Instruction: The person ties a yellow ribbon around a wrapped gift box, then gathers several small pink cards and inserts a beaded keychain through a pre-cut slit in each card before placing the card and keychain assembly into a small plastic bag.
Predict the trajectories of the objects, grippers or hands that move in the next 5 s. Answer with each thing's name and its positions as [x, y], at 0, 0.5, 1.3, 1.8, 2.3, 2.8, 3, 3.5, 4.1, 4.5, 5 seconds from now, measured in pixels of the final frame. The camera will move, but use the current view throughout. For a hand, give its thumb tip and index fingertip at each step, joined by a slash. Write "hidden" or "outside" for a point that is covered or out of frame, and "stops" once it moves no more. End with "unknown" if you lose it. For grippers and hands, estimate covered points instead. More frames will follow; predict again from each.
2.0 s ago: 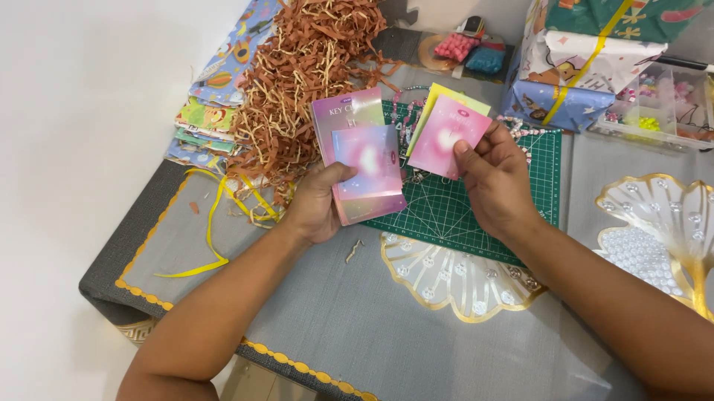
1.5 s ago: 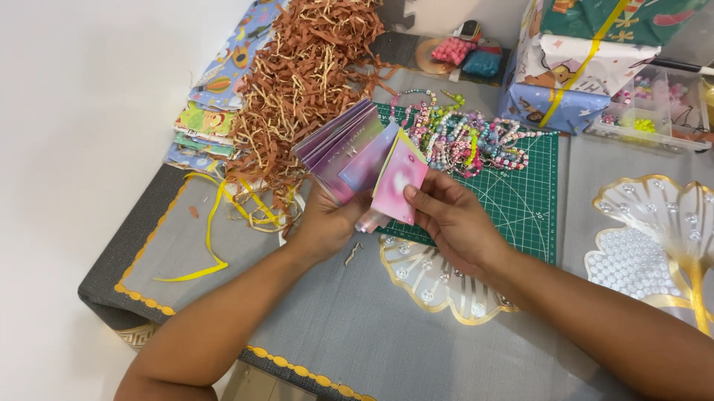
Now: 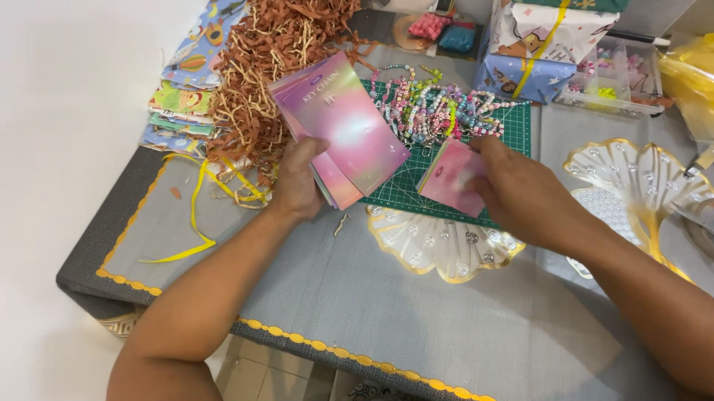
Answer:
stack of large keychain cards: [338, 128] [416, 194] [438, 174] [517, 133] [612, 149] [549, 178] [532, 185] [517, 169] [519, 166] [514, 170] [496, 163]
bunch of small pink cards: [454, 177] hidden hidden hidden [475, 198] [481, 224] hidden hidden hidden hidden hidden
left hand: [325, 145]/[328, 128] [401, 211]/[412, 192] [374, 177]/[384, 188] [396, 204]/[406, 168] [482, 192]/[424, 176] [480, 229]/[444, 163] [494, 223]/[469, 160] [492, 163]/[481, 128] [479, 170]/[479, 154] [478, 171]/[472, 153] [463, 172]/[471, 148]
right hand: [479, 183]/[473, 152] [451, 198]/[440, 162] [447, 175]/[454, 174] [506, 140]/[506, 159] [601, 153]/[592, 135] [537, 178]/[520, 165] [511, 185]/[503, 169] [470, 174]/[491, 142] [480, 169]/[497, 149] [478, 176]/[498, 145] [480, 178]/[485, 152]

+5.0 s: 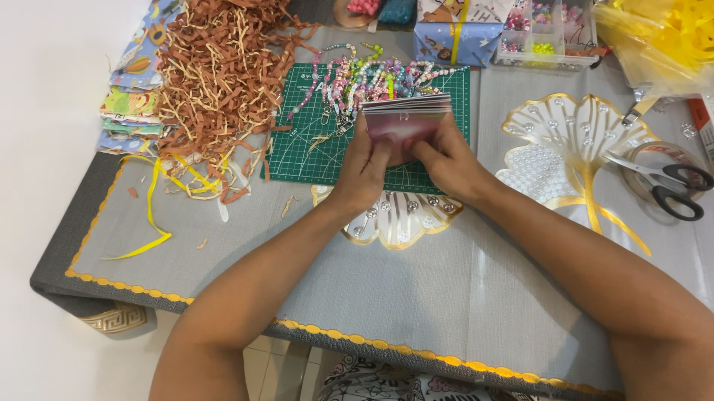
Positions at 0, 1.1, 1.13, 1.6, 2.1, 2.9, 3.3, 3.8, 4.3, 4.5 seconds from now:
stack of large keychain cards: [405, 126] [333, 12] [329, 7] [303, 5] [300, 6] [310, 5] [307, 6] [301, 6] stops
bag of teal beads: [397, 13] [397, 13] [397, 13] [397, 13] [397, 13] [397, 13] [397, 13] [399, 6] outside outside
left hand: [388, 139]/[393, 115] [288, 60]/[291, 61] [284, 61]/[286, 63] [274, 74]/[264, 68] [277, 76]/[264, 70] stops
right hand: [412, 144]/[409, 117] [359, 22]/[360, 41] [352, 19]/[355, 36] [329, 22]/[322, 12] [331, 24]/[335, 7] [338, 23]/outside [327, 21]/[334, 2] outside outside [361, 5]/outside

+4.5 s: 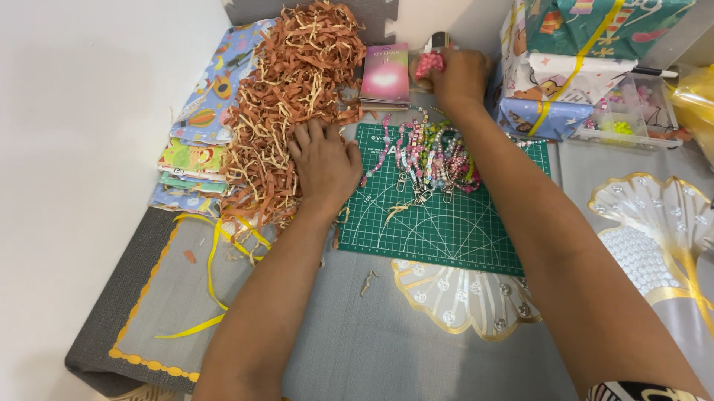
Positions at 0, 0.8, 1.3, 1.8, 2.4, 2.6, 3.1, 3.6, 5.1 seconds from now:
single pink keychain card: hidden hidden hidden hidden hidden hidden [380, 67] [383, 57] [531, 278]
bag of teal beads: [474, 69] [458, 68] [449, 67] [463, 76] stops
left hand: [353, 142]/[338, 137] [350, 143]/[336, 138] [351, 143]/[337, 138] [351, 141]/[337, 135] [347, 136]/[336, 121] [340, 137]/[336, 126] [345, 143]/[336, 122] [346, 145]/[339, 124] [532, 259]/[523, 254]
right hand: [427, 73]/[436, 52] [475, 71]/[468, 71] [464, 81]/[455, 68] [405, 81]/[399, 59] [394, 101]/[394, 104] [391, 103]/[388, 106] [381, 105]/[393, 103] [413, 61]/[407, 75] [555, 307]/[556, 271]

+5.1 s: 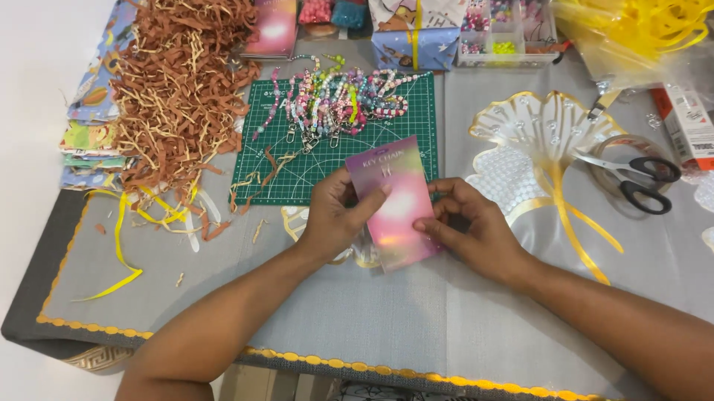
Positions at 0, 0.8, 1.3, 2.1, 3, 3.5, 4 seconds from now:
single pink keychain card: [394, 205] [391, 218] [392, 218] [392, 215] [403, 244] [401, 222] [453, 163]
left hand: [388, 187]/[382, 183] [371, 200]/[374, 203] [378, 197]/[378, 199] [378, 194]/[378, 198] [399, 203]/[392, 207] [388, 192]/[371, 200] [278, 136]/[301, 126]
right hand: [419, 229]/[421, 197] [412, 234]/[412, 218] [414, 234]/[416, 225] [413, 232]/[420, 232] [409, 218]/[418, 228] [438, 207]/[437, 204] [483, 159]/[487, 159]

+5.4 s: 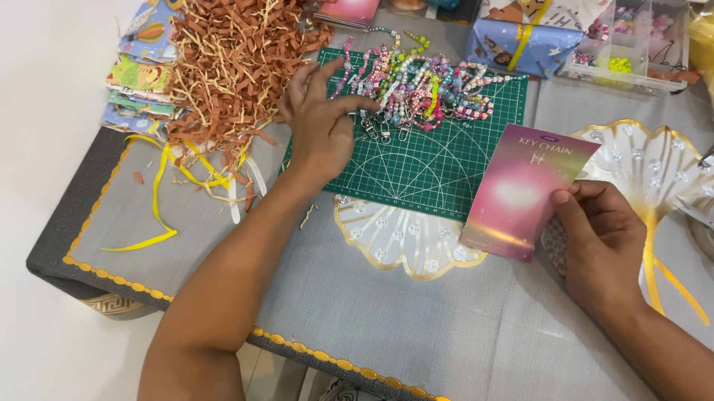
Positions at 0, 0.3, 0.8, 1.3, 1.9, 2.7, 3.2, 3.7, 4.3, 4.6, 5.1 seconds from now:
left hand: [341, 128]/[378, 112] [322, 114]/[351, 109] [324, 108]/[359, 102] [327, 91]/[352, 95] [372, 125]/[391, 119] [367, 127]/[389, 108] [376, 127]/[390, 103] [405, 148]/[420, 95] [424, 170]/[425, 99] [425, 169]/[406, 100] [431, 197]/[446, 132]

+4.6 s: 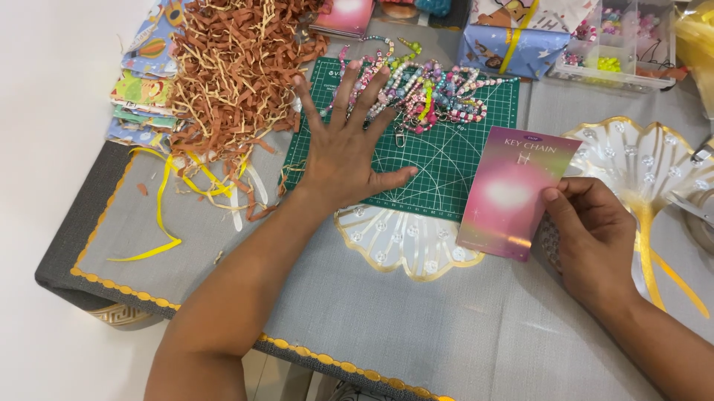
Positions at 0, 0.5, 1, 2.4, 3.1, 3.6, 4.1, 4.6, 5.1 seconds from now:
single pink keychain card: [513, 194] [512, 194] [509, 195] [501, 195] [506, 192] [506, 196] [516, 222] stops
pink beaded keychain: hidden hidden hidden hidden [401, 99] [455, 46] [520, 214] [526, 225] [526, 225]
left hand: [419, 171]/[399, 105] [426, 198]/[439, 134] [424, 181]/[422, 106] [391, 131]/[382, 125] [401, 114]/[392, 113] outside [557, 179]/[527, 179] [441, 137]/[446, 122] [428, 157]/[429, 93]
right hand: [549, 192]/[553, 191] [548, 192]/[553, 192] [545, 193]/[549, 192] [537, 189]/[536, 191] [544, 190]/[545, 192] [544, 192]/[546, 196] [568, 222]/[570, 165] [556, 197]/[531, 207] [554, 198]/[530, 208]

